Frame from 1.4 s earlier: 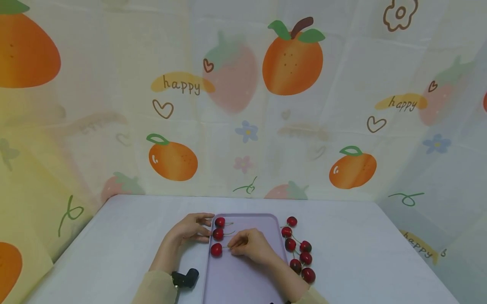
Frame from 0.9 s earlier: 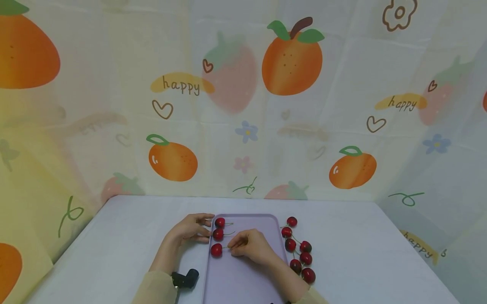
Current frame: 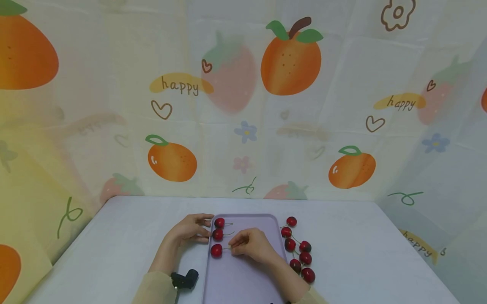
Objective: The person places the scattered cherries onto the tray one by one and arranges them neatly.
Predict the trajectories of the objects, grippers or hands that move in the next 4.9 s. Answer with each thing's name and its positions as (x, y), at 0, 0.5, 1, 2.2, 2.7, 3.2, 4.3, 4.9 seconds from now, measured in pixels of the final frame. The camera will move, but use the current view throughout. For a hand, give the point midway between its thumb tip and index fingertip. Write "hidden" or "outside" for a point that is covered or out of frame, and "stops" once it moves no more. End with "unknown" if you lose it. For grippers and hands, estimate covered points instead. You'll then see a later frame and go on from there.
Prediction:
red cherry with stem: (305, 247) (305, 247) (305, 247) (305, 247) (305, 247) (305, 247) (302, 245) (297, 237)
right hand: (226, 247) (227, 238) (244, 228) (284, 222) (285, 226) (284, 229) (290, 223) (294, 218)

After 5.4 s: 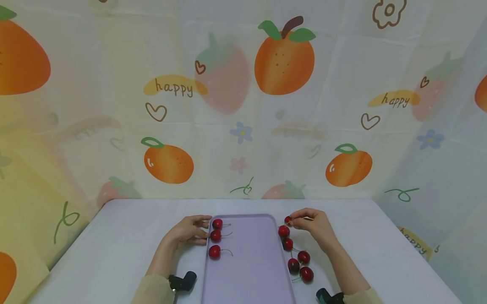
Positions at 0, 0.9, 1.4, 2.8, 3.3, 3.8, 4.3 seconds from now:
red cherry with stem: (284, 231) (254, 243) (252, 241) (217, 260) (215, 265) stops
right hand: (287, 217) (263, 230) (260, 229) (228, 245) (226, 250) (227, 255) (228, 258)

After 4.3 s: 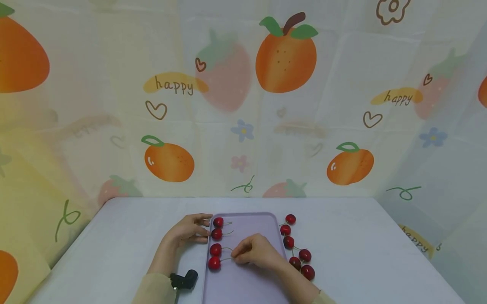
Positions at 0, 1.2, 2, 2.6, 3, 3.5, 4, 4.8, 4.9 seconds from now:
right hand: (229, 257) (230, 257) (241, 245) (266, 232) (279, 228) (293, 229) (298, 238) (301, 244) (300, 245)

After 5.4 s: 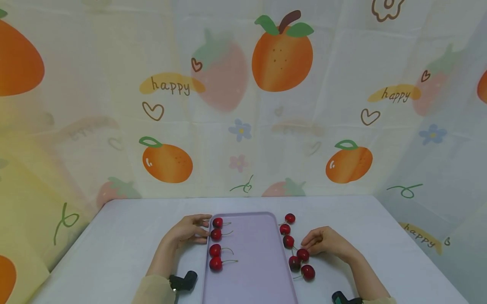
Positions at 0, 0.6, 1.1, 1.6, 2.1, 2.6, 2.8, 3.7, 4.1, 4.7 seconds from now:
red cherry with stem: (303, 255) (303, 255) (301, 254) (302, 250) (304, 239) (293, 234) (289, 233) (270, 225) (258, 224) (242, 237)
right hand: (299, 246) (297, 246) (295, 253) (295, 248) (298, 237) (288, 231) (285, 230) (266, 222) (254, 220) (238, 231)

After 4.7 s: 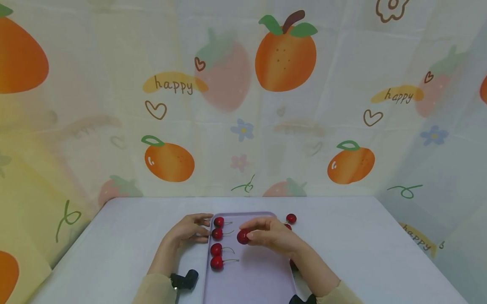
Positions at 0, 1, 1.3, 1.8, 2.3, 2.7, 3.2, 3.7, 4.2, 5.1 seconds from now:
red cherry with stem: (243, 236) (231, 263) (227, 270) (228, 281) (228, 281) (229, 281) (230, 281) (229, 281) (223, 279) (218, 279)
right hand: (239, 231) (228, 254) (224, 261) (225, 272) (225, 272) (227, 269) (237, 271) (237, 277) (232, 276) (227, 274)

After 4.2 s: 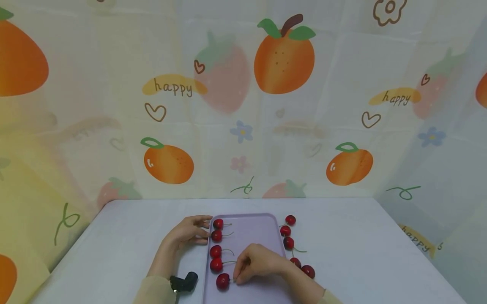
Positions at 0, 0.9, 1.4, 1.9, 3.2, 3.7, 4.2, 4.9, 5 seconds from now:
right hand: (231, 278) (226, 276) (227, 266) (257, 238) (303, 255) (302, 264) (302, 268) (304, 268) (306, 266)

